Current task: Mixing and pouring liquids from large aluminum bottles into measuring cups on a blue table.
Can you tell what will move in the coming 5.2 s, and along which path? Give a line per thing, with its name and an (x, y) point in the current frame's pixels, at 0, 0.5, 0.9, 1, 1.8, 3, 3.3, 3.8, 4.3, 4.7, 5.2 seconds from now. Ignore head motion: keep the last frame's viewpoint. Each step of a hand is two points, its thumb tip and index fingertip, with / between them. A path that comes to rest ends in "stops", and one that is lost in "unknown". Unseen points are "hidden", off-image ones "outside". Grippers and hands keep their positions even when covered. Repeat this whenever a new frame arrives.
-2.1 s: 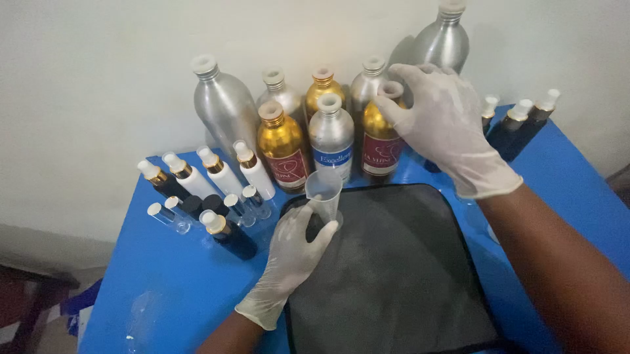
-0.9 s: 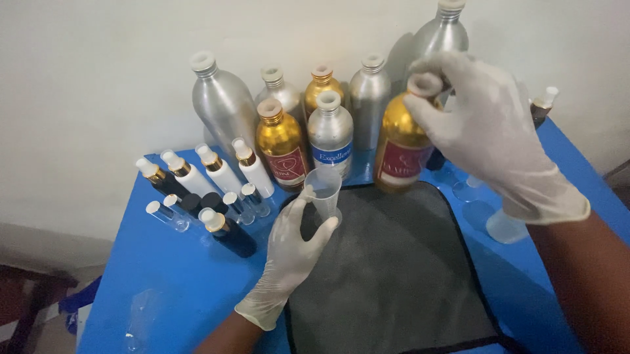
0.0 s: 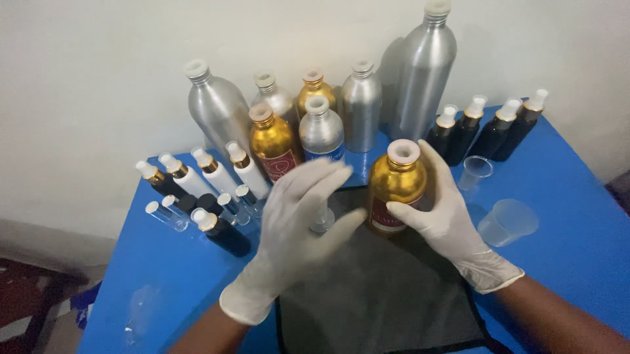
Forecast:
gold aluminum bottle with maroon label: (396, 191) (397, 190) (400, 190) (400, 190) (396, 192) (396, 189) (395, 191) (397, 191) (402, 190) (391, 176) (386, 174)
white bottle stopper with red ring: (403, 151) (399, 150) (402, 149) (401, 150) (397, 149) (381, 298) (376, 303) stops
clear conical measuring cup: (322, 216) (322, 216) (322, 216) (322, 216) (322, 216) (322, 216) (322, 216) (322, 196) (305, 200) stops
left hand: (360, 218)/(345, 171) (409, 160)/(408, 135) (412, 157)/(416, 121) (403, 159)/(415, 131) (419, 154)/(392, 149) (389, 313)/(377, 282) (328, 253)/(304, 234) (335, 224)/(306, 220) (328, 223)/(309, 217) stops
right hand: (390, 208)/(419, 146) (377, 219)/(389, 163) (377, 217)/(392, 164) (377, 217)/(392, 164) (376, 218)/(388, 166) (379, 220)/(393, 165) (378, 226)/(393, 164) (374, 222)/(393, 170) (377, 221)/(401, 170) (366, 211)/(394, 151) (367, 210)/(397, 147)

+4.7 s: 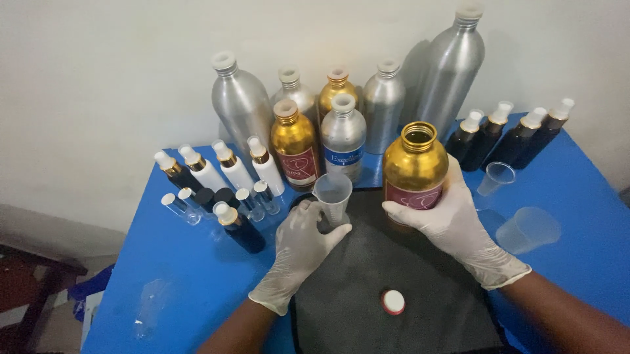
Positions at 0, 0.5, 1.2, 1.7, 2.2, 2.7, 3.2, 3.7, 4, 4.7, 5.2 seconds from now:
gold aluminum bottle with maroon label: (414, 177) (409, 175) (395, 177) (391, 177) (388, 178) stops
right hand: (389, 211)/(418, 152) (389, 210)/(422, 148) (383, 210)/(414, 146) (387, 206)/(412, 145) (388, 206)/(409, 146) stops

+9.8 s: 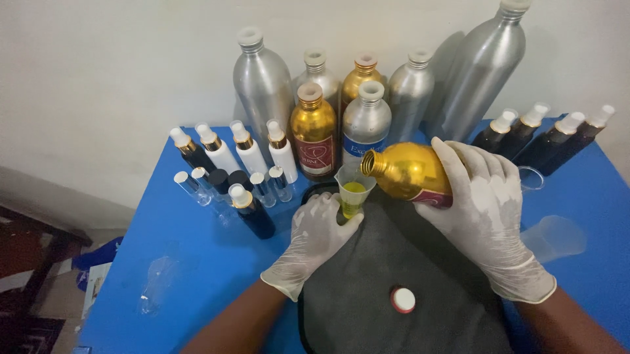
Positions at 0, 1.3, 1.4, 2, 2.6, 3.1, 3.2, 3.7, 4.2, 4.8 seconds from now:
gold aluminum bottle with maroon label: (409, 173) (409, 173) (410, 173) (429, 172) (450, 174) (446, 182) (444, 182) stops
white bottle stopper with red ring: (403, 300) (403, 300) (403, 300) (403, 300) (403, 300) (403, 300) (403, 300) (403, 300) (429, 259) (479, 182)
right hand: (417, 201)/(437, 142) (417, 200)/(437, 142) (415, 197)/(437, 141) (410, 207)/(448, 141) (419, 199)/(450, 153) (414, 209)/(449, 163) (412, 210)/(447, 163) (458, 209)/(523, 149) (409, 317)/(389, 294) (473, 219)/(472, 196)

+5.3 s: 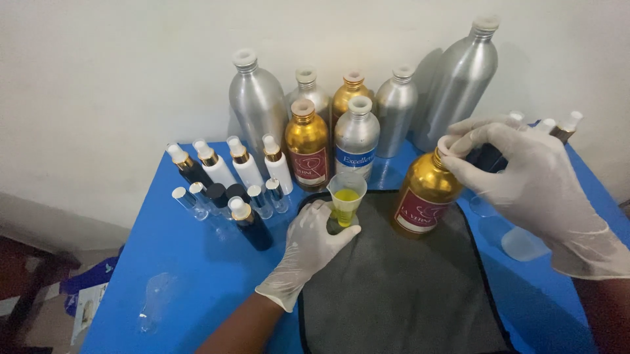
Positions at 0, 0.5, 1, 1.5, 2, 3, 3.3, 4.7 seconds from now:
right hand: (452, 162)/(461, 160) (461, 161)/(455, 148) (461, 162)/(441, 156) (463, 162)/(440, 150) (435, 171)/(459, 155) (444, 165)/(477, 151) (448, 161)/(452, 137) (446, 163)/(456, 142)

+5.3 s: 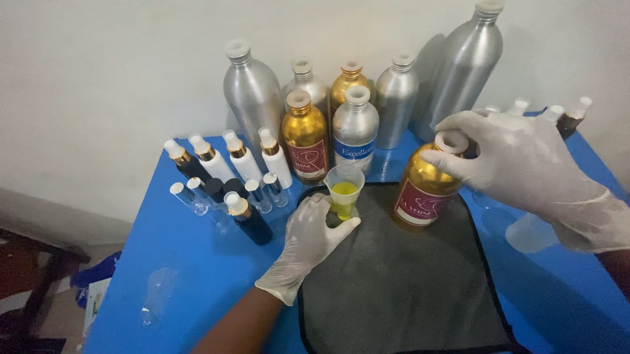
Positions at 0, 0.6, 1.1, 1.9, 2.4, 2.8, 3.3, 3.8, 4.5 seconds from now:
gold aluminum bottle with maroon label: (428, 185) (417, 142) (411, 134) (415, 126) stops
white bottle stopper with red ring: (451, 141) (442, 90) (426, 87) stops
clear conical measuring cup: (344, 191) (343, 190) (345, 191) (343, 191) (340, 192) (336, 191) (339, 191) (352, 195) (409, 186)
left hand: (358, 222)/(335, 206) (358, 222)/(334, 204) (359, 223)/(336, 207) (357, 220)/(335, 203) (358, 217)/(337, 204) (356, 216)/(334, 206) (354, 216)/(334, 206) (355, 223)/(344, 207) (362, 226)/(343, 192)
right hand: (435, 157)/(450, 132) (427, 101)/(440, 85) (415, 100)/(425, 82) (401, 162)/(414, 121) (381, 246)/(387, 206) (382, 238)/(388, 202) (384, 234)/(389, 202) (347, 221)/(364, 147) (402, 199)/(407, 151)

